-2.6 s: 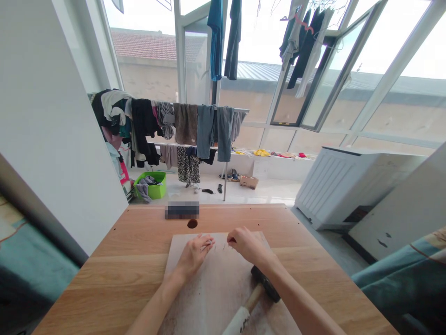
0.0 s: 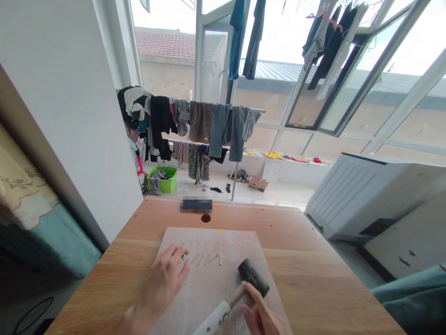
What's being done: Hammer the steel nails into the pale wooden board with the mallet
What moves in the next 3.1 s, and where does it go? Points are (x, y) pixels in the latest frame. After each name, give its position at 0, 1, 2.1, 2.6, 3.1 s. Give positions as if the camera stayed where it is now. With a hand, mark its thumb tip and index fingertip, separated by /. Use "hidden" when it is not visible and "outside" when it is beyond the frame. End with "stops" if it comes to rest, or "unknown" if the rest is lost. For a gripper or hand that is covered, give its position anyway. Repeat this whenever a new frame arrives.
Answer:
black rubber mallet: hidden (279, 284) (263, 265) (261, 265) (272, 279)
steel nail: (220, 259) (242, 242) (243, 245) stops
left hand: (184, 259)/(187, 256) (243, 243)/(246, 243) (239, 247)/(247, 240) (238, 249)/(246, 236) (217, 261)/(223, 258)

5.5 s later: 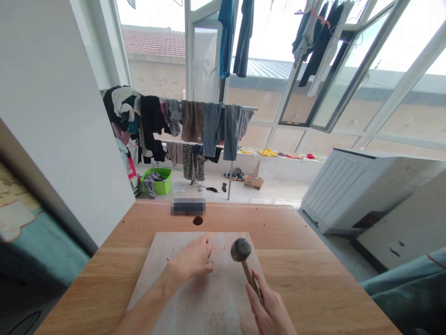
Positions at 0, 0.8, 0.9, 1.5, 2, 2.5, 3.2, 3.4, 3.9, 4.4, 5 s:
black rubber mallet: (250, 276) (250, 285) (250, 282) (228, 264) (234, 265) (237, 264) (225, 263) (221, 264) (222, 266) (227, 265) (221, 265)
steel nail: hidden hidden hidden hidden (207, 253) (203, 241) (204, 245) stops
left hand: (205, 265)/(208, 262) (214, 244)/(215, 246) (215, 245)/(216, 246) (210, 250)/(218, 244) (202, 268)/(208, 262) (202, 246)/(205, 246) (205, 247)/(206, 249) (204, 248)/(208, 244) (191, 260)/(199, 250) (194, 255)/(200, 253) (195, 248)/(198, 244)
right hand: (245, 282)/(244, 272) (249, 290)/(244, 279) (247, 288)/(243, 277) (224, 267)/(223, 257) (228, 268)/(227, 260) (231, 266)/(229, 258) (220, 266)/(219, 257) (216, 267)/(215, 259) (217, 270)/(217, 261) (222, 270)/(221, 260) (215, 268)/(215, 260)

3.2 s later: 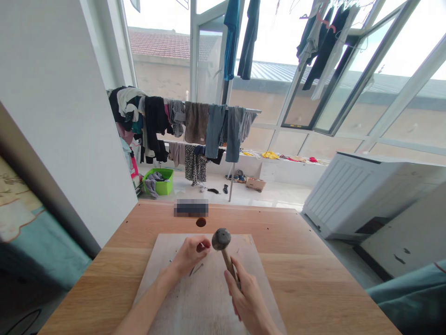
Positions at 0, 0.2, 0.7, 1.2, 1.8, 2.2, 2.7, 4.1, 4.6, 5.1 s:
black rubber mallet: (230, 266) (226, 266) (226, 269) (232, 268) (225, 268) (213, 266) hidden (212, 263) (205, 266) (210, 265)
steel nail: hidden hidden hidden hidden (199, 270) (199, 270) (198, 266) (190, 245) (189, 247) (191, 251)
left hand: (209, 249)/(210, 251) (208, 250)/(212, 246) (196, 261)/(203, 252) (198, 257)/(205, 255) (199, 249)/(202, 245) (195, 252)/(200, 249) (195, 263)/(201, 256) (191, 250)/(195, 242) (189, 251)/(197, 243) (183, 276)/(192, 270)
right hand: (225, 269)/(223, 259) (221, 270)/(219, 262) (222, 272)/(222, 263) (227, 273)/(226, 263) (220, 271)/(219, 262) (210, 270)/(206, 261) unknown

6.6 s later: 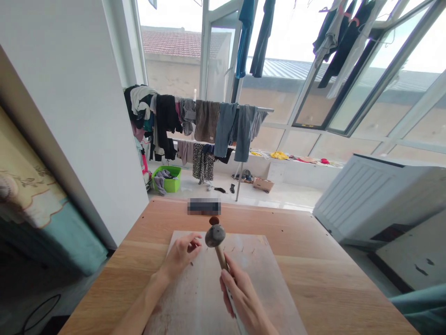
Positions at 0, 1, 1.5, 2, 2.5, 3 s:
black rubber mallet: (223, 263) (222, 264) (227, 267) (228, 267) (229, 270) (230, 272)
steel nail: (192, 263) (190, 262) (192, 256) (189, 248) (192, 246) (193, 247)
left hand: (199, 247)/(203, 241) (185, 259)/(184, 258) (189, 262)/(195, 261) (183, 254)/(189, 253) (191, 244)/(190, 245) (191, 245)/(191, 247)

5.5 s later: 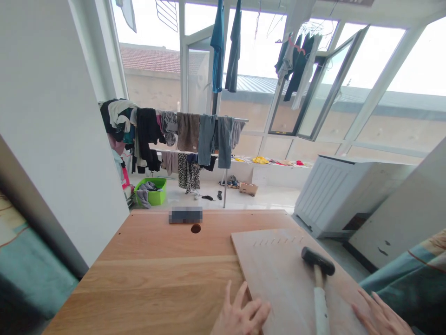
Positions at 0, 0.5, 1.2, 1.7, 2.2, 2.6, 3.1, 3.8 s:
pale wooden board: (296, 281) (278, 283) (214, 288) (214, 288) (214, 288) (214, 288) (214, 288) (161, 293)
steel nail: (291, 240) (291, 240) (291, 240) (229, 247) hidden hidden hidden hidden
steel nail: (285, 240) (285, 240) (285, 240) (285, 240) (218, 247) hidden hidden hidden
steel nail: (279, 241) (279, 241) (279, 241) (279, 241) (279, 241) (208, 245) hidden hidden
steel nail: (273, 242) (273, 242) (273, 242) (273, 242) (273, 242) (203, 247) hidden hidden
steel nail: (267, 242) (267, 242) (267, 242) (267, 242) (195, 249) hidden hidden hidden
steel nail: (261, 243) (261, 243) (261, 243) (190, 250) hidden hidden hidden hidden
left hand: (266, 331)/(269, 303) (246, 329)/(242, 294) (181, 263)/(183, 249) (192, 250)/(196, 243) (202, 250)/(207, 247) (209, 247)/(215, 244) (177, 274)/(180, 254) (94, 317)/(96, 301)

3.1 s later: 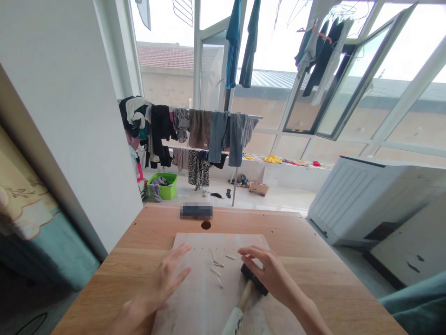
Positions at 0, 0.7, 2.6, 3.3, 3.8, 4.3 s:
black rubber mallet: (245, 298) (245, 298) (266, 298) (263, 299) (262, 300) (270, 294)
pale wooden board: (223, 285) (173, 283) (206, 288) stops
steel nail: hidden hidden (200, 268) (232, 246) (241, 244) (240, 248)
left hand: (188, 267)/(191, 248) (113, 297)/(115, 283) (191, 276)/(201, 275) (228, 250)/(234, 251) (237, 247)/(243, 248) (241, 248)/(242, 249)
right hand: (243, 257)/(237, 256) (231, 300)/(228, 280) (268, 314)/(267, 291) (266, 319)/(264, 295) (262, 323)/(258, 306) (267, 306)/(267, 300)

